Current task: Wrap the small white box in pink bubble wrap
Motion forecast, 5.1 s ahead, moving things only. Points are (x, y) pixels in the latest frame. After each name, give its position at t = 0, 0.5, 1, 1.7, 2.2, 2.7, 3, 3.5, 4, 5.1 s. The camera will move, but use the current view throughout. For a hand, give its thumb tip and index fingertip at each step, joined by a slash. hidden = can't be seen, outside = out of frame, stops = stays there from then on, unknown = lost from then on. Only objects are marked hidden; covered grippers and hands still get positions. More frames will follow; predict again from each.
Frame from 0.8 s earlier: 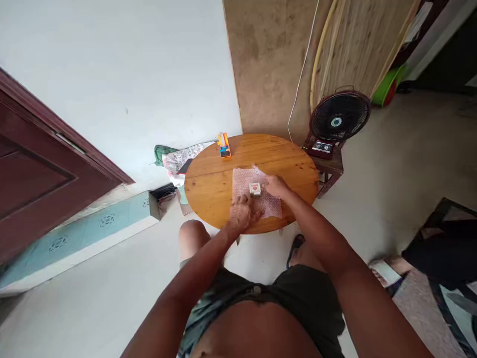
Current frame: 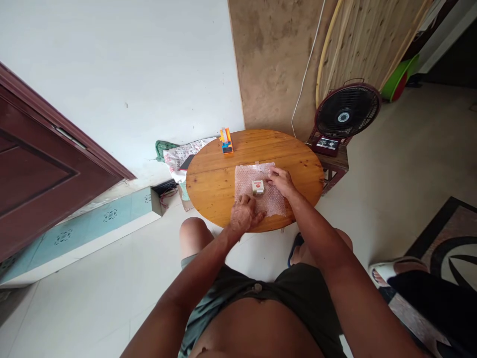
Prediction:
left hand: (265, 213)/(255, 206) (262, 214)/(255, 208) (270, 234)/(268, 214) (268, 235)/(268, 214) (267, 234)/(268, 214) (267, 234)/(267, 214) (267, 234)/(268, 214) (263, 223)/(262, 210) (258, 215)/(259, 214) (256, 189)/(256, 190)
right hand: (268, 173)/(268, 168) (262, 184)/(259, 177) (262, 193)/(257, 178) (262, 195)/(257, 180) (262, 196)/(258, 180) (263, 194)/(260, 179) (262, 198)/(258, 184) (262, 199)/(258, 185) (262, 198)/(257, 184) (264, 192)/(264, 190)

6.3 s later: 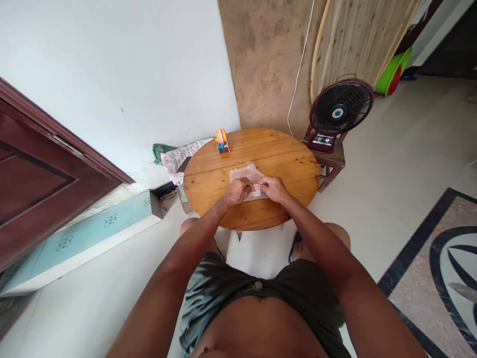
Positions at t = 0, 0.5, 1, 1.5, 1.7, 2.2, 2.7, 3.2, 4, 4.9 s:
left hand: (252, 187)/(254, 190) (254, 188)/(254, 189) (253, 214)/(255, 211) (254, 215)/(255, 215) (254, 215)/(255, 216) (252, 194)/(253, 194) (252, 186)/(253, 188) (252, 186)/(252, 188) (261, 206)/(262, 190) (263, 203)/(263, 191)
right hand: (258, 186)/(257, 187) (261, 182)/(256, 180) (263, 191)/(255, 183) (260, 198)/(254, 189) (259, 198)/(254, 188) (263, 187)/(260, 185) (259, 186)/(265, 190) (255, 186)/(263, 190) (263, 185)/(265, 187) (269, 183)/(271, 185)

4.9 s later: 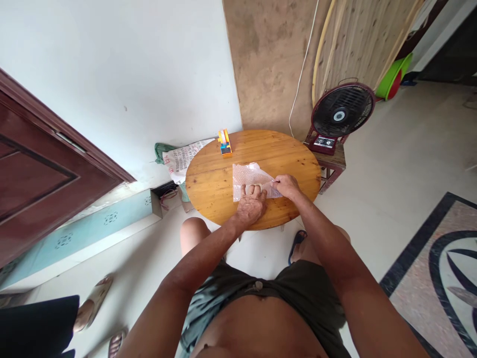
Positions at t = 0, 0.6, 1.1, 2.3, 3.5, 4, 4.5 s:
left hand: (265, 203)/(266, 191) (271, 205)/(267, 193) (270, 204)/(267, 192) (254, 206)/(261, 196) (262, 174)/(255, 177) (259, 170)/(253, 170) (258, 167)/(252, 167)
right hand: (272, 184)/(274, 185) (270, 185)/(271, 184) (267, 181)/(273, 166) (260, 183)/(256, 174) (254, 191)/(250, 189) stops

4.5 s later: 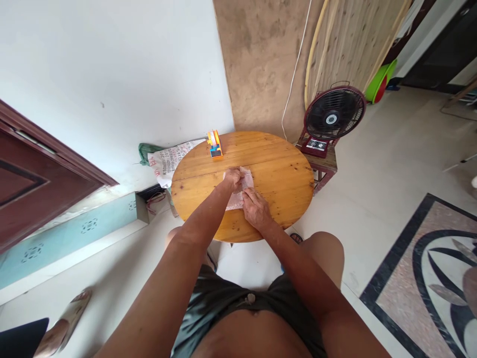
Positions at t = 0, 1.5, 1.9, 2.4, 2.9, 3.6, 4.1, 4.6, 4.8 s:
left hand: (249, 173)/(244, 172) (234, 211)/(227, 202) (240, 202)/(230, 205) (234, 199)/(225, 196) (240, 198)/(234, 203) (242, 195)/(242, 197) (242, 199)/(242, 196) (246, 198)/(249, 196) (247, 199)/(250, 197)

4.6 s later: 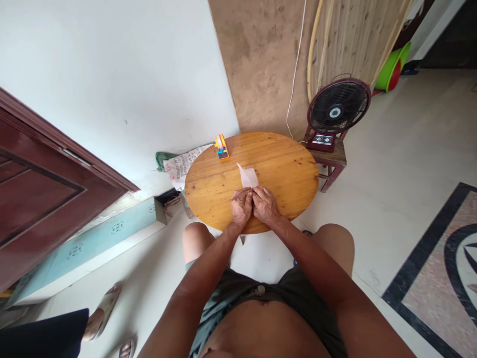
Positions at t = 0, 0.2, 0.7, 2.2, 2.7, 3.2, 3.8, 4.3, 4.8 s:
pink bubble wrap sheet: (248, 179) (249, 179) (249, 180) (251, 181) (251, 182) (248, 179) (249, 178) (250, 182) (251, 194)
left hand: (251, 192)/(254, 191) (252, 193)/(255, 191) (258, 197)/(257, 194) (259, 199)/(258, 187) (259, 200)/(257, 191) (258, 199)/(255, 193) (259, 199)/(256, 194) (256, 199)/(256, 193) (251, 200)/(255, 197)
right hand: (253, 198)/(248, 195) (255, 201)/(249, 194) (259, 187)/(256, 178) (251, 176)/(253, 172) (247, 177)/(253, 170) unknown

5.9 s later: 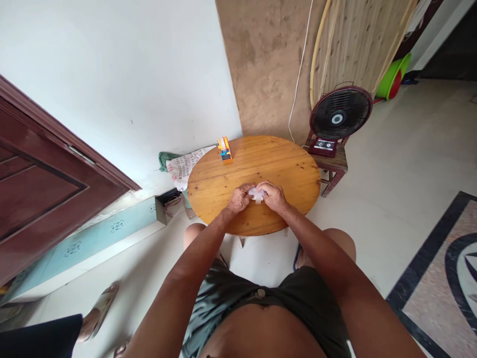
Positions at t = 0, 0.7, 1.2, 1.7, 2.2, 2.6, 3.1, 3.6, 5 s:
left hand: (253, 194)/(258, 188) (259, 193)/(259, 183) (256, 193)/(257, 184) (257, 193)/(257, 184) (258, 194)/(257, 184) (258, 193)/(257, 183) (256, 197)/(249, 174) (254, 197)/(251, 176) (257, 193)/(255, 182)
right hand: (264, 193)/(256, 193) (264, 185)/(256, 185) (259, 186)/(256, 186) (258, 191)/(255, 188) (259, 192)/(255, 187) (260, 194)/(255, 185) (260, 197)/(258, 174) stops

